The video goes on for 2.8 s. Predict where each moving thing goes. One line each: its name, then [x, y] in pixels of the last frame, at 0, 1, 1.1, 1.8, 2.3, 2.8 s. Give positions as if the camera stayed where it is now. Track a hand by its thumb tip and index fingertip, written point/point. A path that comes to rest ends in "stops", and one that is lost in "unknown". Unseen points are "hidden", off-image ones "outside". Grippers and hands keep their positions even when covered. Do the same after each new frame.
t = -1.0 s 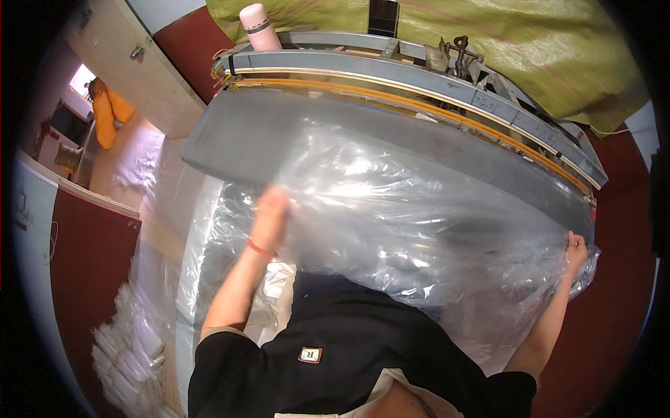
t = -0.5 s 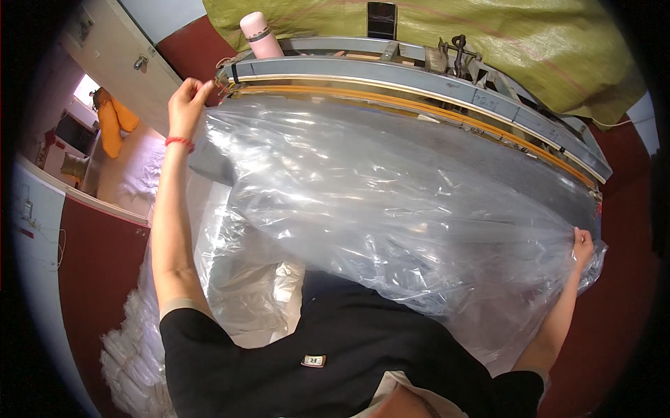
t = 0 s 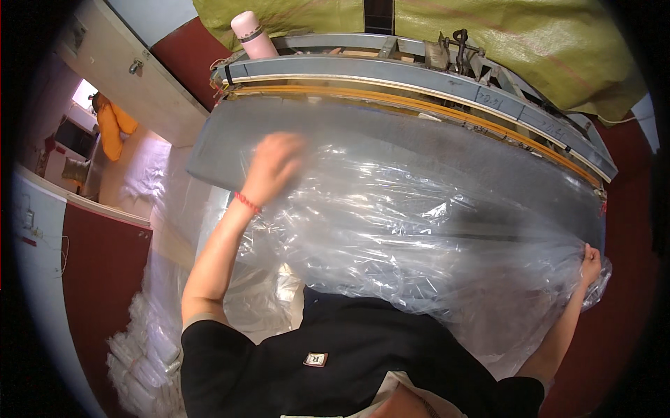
large clear plastic bag: [408, 230] [430, 214] [431, 203] [430, 196] [423, 211] [424, 235]
left hand: [301, 165]/[302, 141] [302, 100]/[307, 106] [275, 90]/[280, 95] [264, 93]/[262, 96] [271, 116]/[267, 121] [349, 157]/[356, 162]
right hand: [590, 244]/[590, 251] [607, 226]/[601, 229] [607, 205]/[604, 207] [583, 172]/[585, 175] [588, 209]/[588, 216] [467, 155]/[467, 125]

